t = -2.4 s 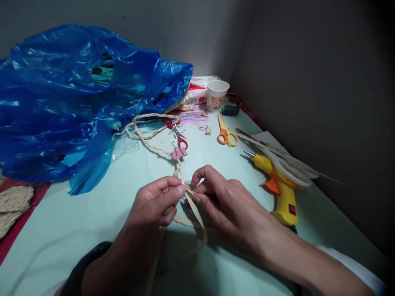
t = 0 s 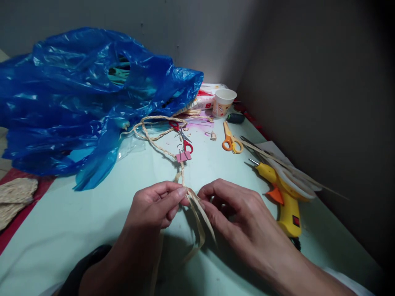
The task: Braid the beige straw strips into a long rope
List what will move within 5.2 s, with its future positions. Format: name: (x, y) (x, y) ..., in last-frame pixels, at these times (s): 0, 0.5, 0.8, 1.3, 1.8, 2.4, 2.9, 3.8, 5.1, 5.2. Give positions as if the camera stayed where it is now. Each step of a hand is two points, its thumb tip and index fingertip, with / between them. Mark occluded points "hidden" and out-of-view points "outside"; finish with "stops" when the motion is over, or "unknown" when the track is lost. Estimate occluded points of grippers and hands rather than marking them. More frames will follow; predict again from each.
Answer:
beige straw braid: (183, 181) (185, 181) (185, 183) (187, 184) (188, 185) (186, 185) (188, 182) (185, 182) (189, 187) (189, 189)
left hand: (192, 188)/(189, 195) (193, 187)/(189, 195) (192, 188)/(189, 192) (195, 190)/(192, 191) (196, 192)/(191, 191) (193, 190)/(182, 182) (184, 195)/(188, 201) (193, 213)/(197, 218) (198, 195)/(190, 206) (199, 196)/(189, 208)
right hand: (201, 200)/(200, 209) (201, 198)/(203, 209) (202, 202)/(202, 213) (196, 205)/(194, 216) (193, 201)/(191, 210) (187, 194)/(186, 206) (192, 194)/(185, 198) (193, 195)/(184, 199) (203, 204)/(200, 205) (205, 208)/(204, 215)

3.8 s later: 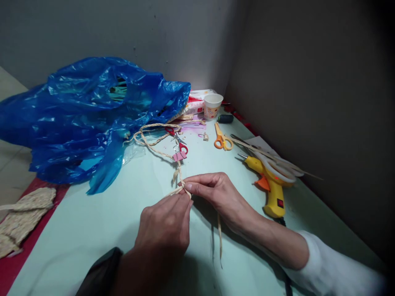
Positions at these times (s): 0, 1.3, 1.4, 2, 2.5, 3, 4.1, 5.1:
beige straw braid: (180, 178) (184, 181) (184, 183) (184, 183) (184, 185) stops
left hand: (188, 203)/(194, 208) (192, 187)/(185, 198) (192, 188)/(184, 199) (190, 189)/(187, 195) (191, 192)/(185, 199) (192, 193)/(183, 196) (189, 198)/(186, 206) (189, 208)/(195, 217)
right hand: (186, 186)/(179, 191) (196, 194)/(194, 196) (198, 197)/(199, 205) (197, 206)/(196, 215) (193, 213)/(191, 223) (185, 225)/(184, 229) (191, 203)/(196, 211) (190, 198)/(192, 217)

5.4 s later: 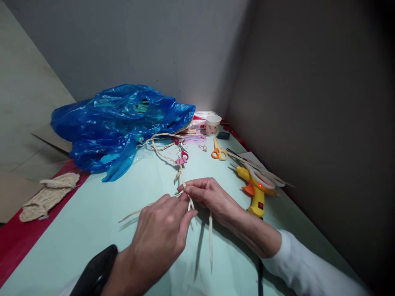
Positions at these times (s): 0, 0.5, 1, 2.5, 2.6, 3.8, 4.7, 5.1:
left hand: (188, 209)/(188, 214) (189, 192)/(186, 191) (188, 189)/(185, 197) (184, 192)/(182, 190) (183, 192)/(179, 187) (178, 194)/(179, 198) (187, 218)/(194, 210) (182, 192)/(185, 193)
right hand: (184, 188)/(181, 197) (185, 188)/(187, 204) (191, 194)/(192, 199) (183, 192)/(183, 206) (183, 193)/(183, 208) (180, 188)/(179, 196) (180, 187)/(184, 191) (181, 187)/(184, 192)

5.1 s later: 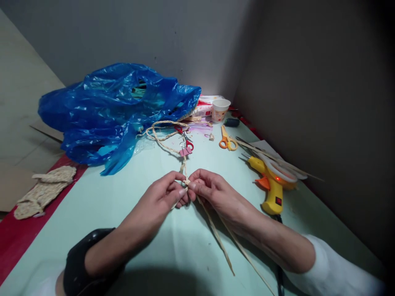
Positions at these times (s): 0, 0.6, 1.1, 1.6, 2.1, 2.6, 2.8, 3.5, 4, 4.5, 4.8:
left hand: (188, 188)/(192, 189) (194, 181)/(191, 195) (191, 183)/(192, 188) (194, 182)/(195, 187) (195, 186)/(192, 186) (192, 188)/(181, 181) (188, 189)/(181, 184) (185, 209)/(186, 220) (194, 184)/(194, 190) (195, 187)/(189, 199) (193, 189)/(187, 199)
right hand: (188, 182)/(191, 187) (194, 187)/(192, 191) (195, 189)/(200, 199) (189, 208)/(183, 214) (191, 184)/(187, 191) (194, 190)/(194, 203) (195, 190)/(192, 205) (190, 188)/(186, 202) (192, 188)/(180, 196) (198, 193)/(194, 195) (200, 203)/(196, 206)

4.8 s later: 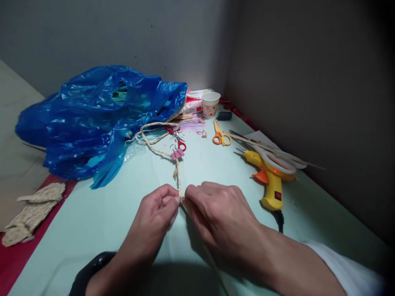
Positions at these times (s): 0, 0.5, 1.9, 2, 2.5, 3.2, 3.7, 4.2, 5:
beige straw braid: (179, 183) (176, 183) (177, 183) (177, 180) (179, 173) (180, 173) (181, 176) (174, 187) (174, 191)
left hand: (185, 195)/(180, 206) (181, 194)/(178, 201) (182, 193)/(180, 204) (182, 191)/(180, 202) (181, 183)/(181, 190) (168, 199)/(178, 179) (178, 190)/(182, 199) (179, 197)/(174, 191) (175, 210)/(179, 226)
right hand: (194, 208)/(190, 212) (176, 229)/(178, 238) (180, 186)/(179, 188) (180, 186)/(179, 187) (182, 172)/(180, 174) (179, 168)/(178, 174) (181, 174)/(176, 176) (178, 202)/(181, 218) (180, 202)/(184, 224)

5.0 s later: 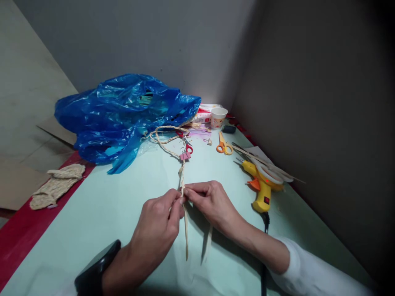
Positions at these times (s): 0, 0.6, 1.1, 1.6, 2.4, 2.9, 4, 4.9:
left hand: (182, 198)/(183, 212) (181, 193)/(181, 201) (183, 195)/(185, 203) (189, 191)/(184, 203) (188, 193)/(185, 206) (187, 197)/(184, 211) (182, 198)/(183, 205) (185, 197)/(185, 205)
right hand: (187, 191)/(189, 209) (184, 189)/(185, 205) (189, 194)/(192, 210) (194, 200)/(196, 210) (182, 218)/(183, 217) (189, 194)/(195, 209) (187, 193)/(184, 205) (198, 210)/(193, 212)

